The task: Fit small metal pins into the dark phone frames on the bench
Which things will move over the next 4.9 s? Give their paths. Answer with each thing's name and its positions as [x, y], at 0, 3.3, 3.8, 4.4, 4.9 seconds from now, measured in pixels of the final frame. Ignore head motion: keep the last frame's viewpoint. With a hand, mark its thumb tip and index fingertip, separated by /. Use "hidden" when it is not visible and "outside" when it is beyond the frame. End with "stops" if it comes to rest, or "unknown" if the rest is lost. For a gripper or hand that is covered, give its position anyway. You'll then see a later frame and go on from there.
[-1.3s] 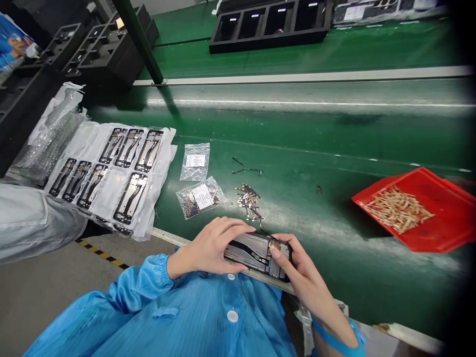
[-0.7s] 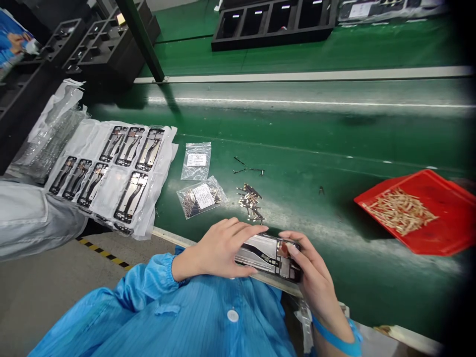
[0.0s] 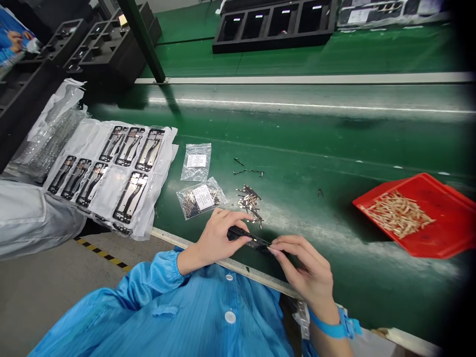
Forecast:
dark phone frame with silver plate: [254, 239] [426, 78] stops
dark phone frame with silver plate: [150, 149] [150, 149] [151, 147] [177, 158] [248, 249]
right hand: [276, 249]/[273, 252] [290, 157]/[289, 156] unknown

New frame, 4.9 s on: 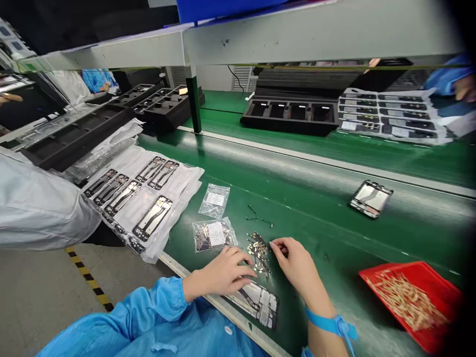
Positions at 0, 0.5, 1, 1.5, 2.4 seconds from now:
left hand: [251, 284]/[254, 279] [272, 242]/[266, 241] [272, 245]/[266, 238] [269, 231]/[263, 242] [269, 232]/[262, 243]

